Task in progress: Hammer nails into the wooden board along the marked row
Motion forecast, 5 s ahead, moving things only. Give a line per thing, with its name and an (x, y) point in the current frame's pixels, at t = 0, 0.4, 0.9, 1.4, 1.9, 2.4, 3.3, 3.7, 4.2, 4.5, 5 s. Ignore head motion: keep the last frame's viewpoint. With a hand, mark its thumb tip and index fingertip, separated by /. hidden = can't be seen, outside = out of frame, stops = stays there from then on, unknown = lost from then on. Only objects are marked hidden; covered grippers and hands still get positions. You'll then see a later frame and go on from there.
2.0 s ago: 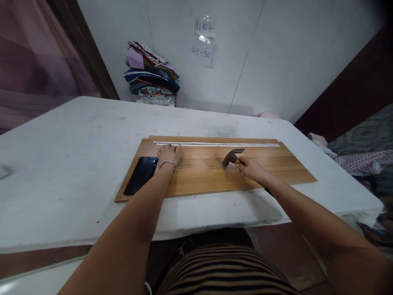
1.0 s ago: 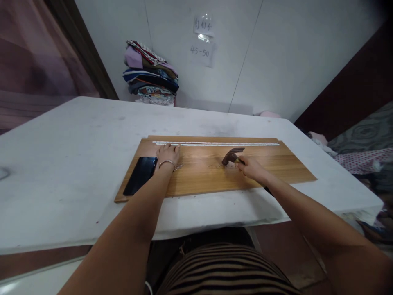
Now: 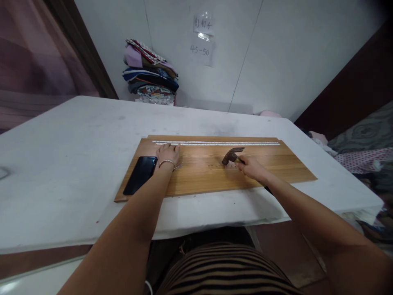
claw hammer: (232, 155) (231, 156) (231, 156) (231, 156) (231, 156) (231, 156) (231, 156) (231, 156) (230, 157) (232, 150) (214, 127)
right hand: (236, 164)/(236, 167) (236, 164)/(235, 167) (236, 165)/(236, 168) (236, 165)/(236, 168) (235, 164)/(236, 167) (235, 164)/(236, 168) (236, 164)/(237, 168) (235, 165)/(236, 168) (235, 165)/(237, 168) (235, 161)/(238, 162) (214, 143)/(208, 136)

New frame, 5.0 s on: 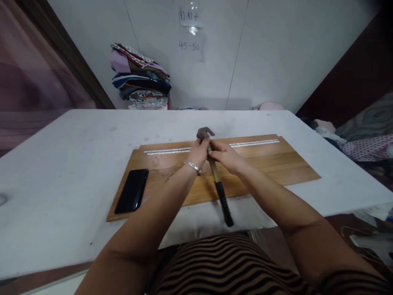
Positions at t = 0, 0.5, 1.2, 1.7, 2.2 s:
claw hammer: (204, 134) (198, 146) (212, 163) stops
left hand: (211, 133)/(212, 142) (203, 143)/(202, 155) (216, 165)/(212, 175) stops
right hand: (204, 152)/(198, 144) (252, 147)/(251, 144) (254, 152)/(255, 153) stops

